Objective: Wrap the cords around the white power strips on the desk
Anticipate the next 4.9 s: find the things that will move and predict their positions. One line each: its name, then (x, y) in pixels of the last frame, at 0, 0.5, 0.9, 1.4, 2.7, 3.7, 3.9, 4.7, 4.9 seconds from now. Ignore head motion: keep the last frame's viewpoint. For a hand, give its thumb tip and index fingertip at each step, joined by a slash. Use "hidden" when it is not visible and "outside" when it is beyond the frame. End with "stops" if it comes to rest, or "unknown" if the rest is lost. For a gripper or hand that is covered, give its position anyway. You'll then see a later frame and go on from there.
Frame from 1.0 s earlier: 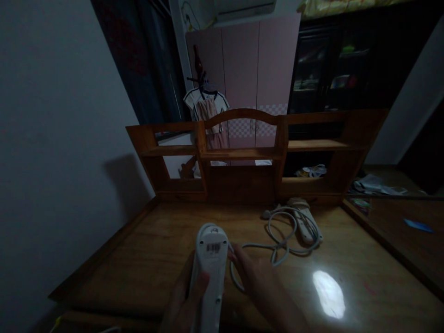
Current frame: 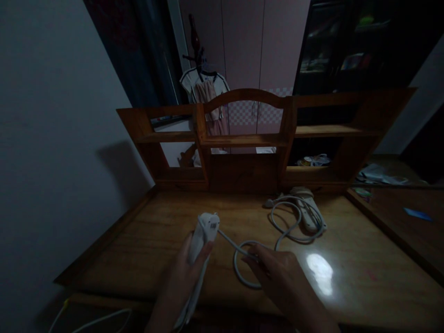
white power strip with grey cord: (198, 266) (219, 289) (257, 325) (234, 290) (210, 282) (184, 247) (197, 247) (214, 299) (216, 301)
left hand: (209, 245)/(208, 237) (232, 291)/(234, 258) (249, 305)/(252, 294) unknown
right hand: (249, 260)/(250, 264) (255, 278)/(250, 281) (262, 283)/(248, 278) (240, 256)/(231, 255) (231, 244)/(227, 244) (239, 259)/(234, 254) (244, 270)/(237, 267) (252, 279)/(241, 271) (241, 275)/(232, 275)

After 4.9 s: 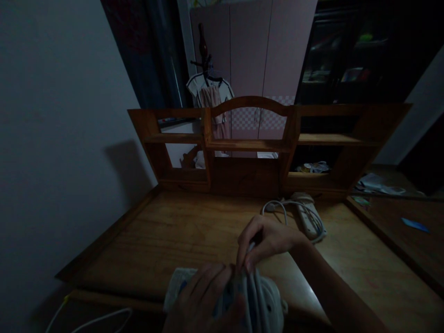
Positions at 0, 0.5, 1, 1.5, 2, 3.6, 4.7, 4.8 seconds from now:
white power strip with grey cord: (223, 296) (215, 288) (225, 279) (223, 260) (218, 252) (220, 256) (217, 263) (203, 250)
left hand: (228, 304)/(240, 282) (223, 298)/(229, 275) (225, 289)/(216, 248) (226, 275)/(224, 246) (226, 258)/(210, 229) unknown
right hand: (249, 271)/(239, 271) (236, 247)/(230, 244) (241, 244)/(240, 247) (240, 241)/(240, 242) (238, 232)/(239, 245) (242, 264)/(234, 271) (226, 236)/(227, 248) (230, 232)/(226, 242)

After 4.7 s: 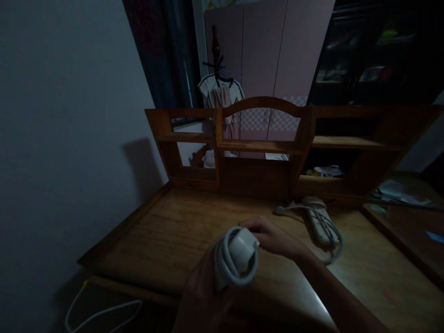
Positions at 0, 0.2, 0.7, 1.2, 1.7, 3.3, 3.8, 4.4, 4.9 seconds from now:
white power strip with grey cord: (229, 262) (216, 248) (215, 266) (226, 274) (229, 274) hidden (214, 276) (203, 271) (212, 250)
left hand: (238, 272)/(224, 242) (229, 255)/(214, 236) unknown
right hand: (239, 236)/(239, 248) (243, 233)/(238, 242) (237, 246)/(240, 233) (236, 243)/(238, 218) (244, 239)/(244, 222) (250, 232)/(246, 199) (236, 235)/(231, 235) (245, 243)/(243, 241) (258, 263)/(248, 258)

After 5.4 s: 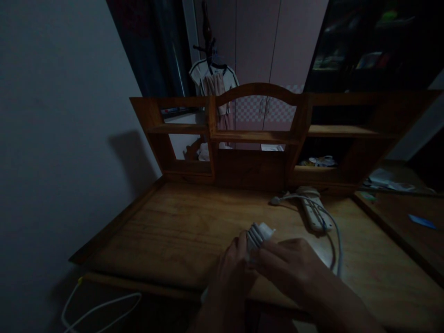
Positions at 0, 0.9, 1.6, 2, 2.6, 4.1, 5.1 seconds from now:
white power strip with grey cord: (239, 260) (250, 277) (218, 257) (225, 264) (231, 273) (258, 316) (202, 266)
left hand: (249, 258)/(251, 239) (258, 279)/(248, 241) (229, 225)/(228, 227) (235, 226)/(238, 236) (226, 237)/(234, 235) (258, 316)/(267, 298) unknown
right hand: (259, 266)/(254, 264) (262, 239)/(258, 252) (284, 262)/(270, 252) (289, 294)/(266, 265) (256, 271)/(249, 268) (265, 310)/(258, 284) (249, 251)/(246, 264)

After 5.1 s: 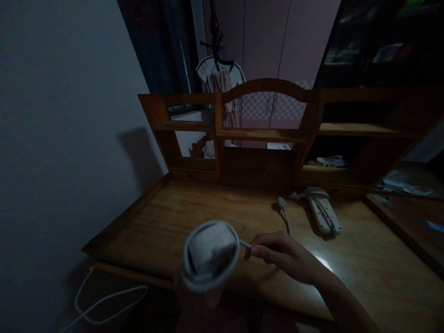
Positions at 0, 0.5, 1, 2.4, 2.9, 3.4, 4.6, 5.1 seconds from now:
white power strip with grey cord: (207, 265) (227, 276) (250, 275) (260, 307) (274, 321) (229, 268) (255, 286) outside
right hand: (255, 252)/(251, 265) (260, 253)/(264, 257) (268, 276)/(263, 278) (275, 278)/(275, 279) (277, 274)/(267, 264) (249, 237)/(246, 244) (281, 285)/(266, 286) outside

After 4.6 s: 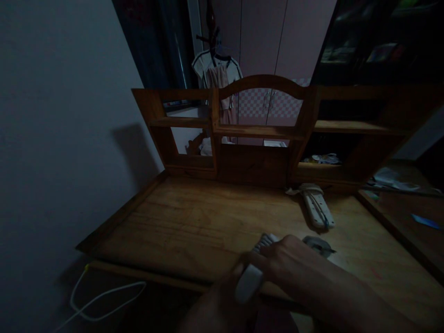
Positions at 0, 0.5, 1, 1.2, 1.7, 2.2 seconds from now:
white power strip with grey cord: (251, 277) (305, 331) (241, 264) (234, 252) (234, 249) (239, 252)
right hand: (277, 276)/(262, 277) (293, 332)/(285, 319) (248, 239)/(250, 242) (245, 231)/(245, 235) (258, 236)/(255, 228) (270, 245)/(261, 222)

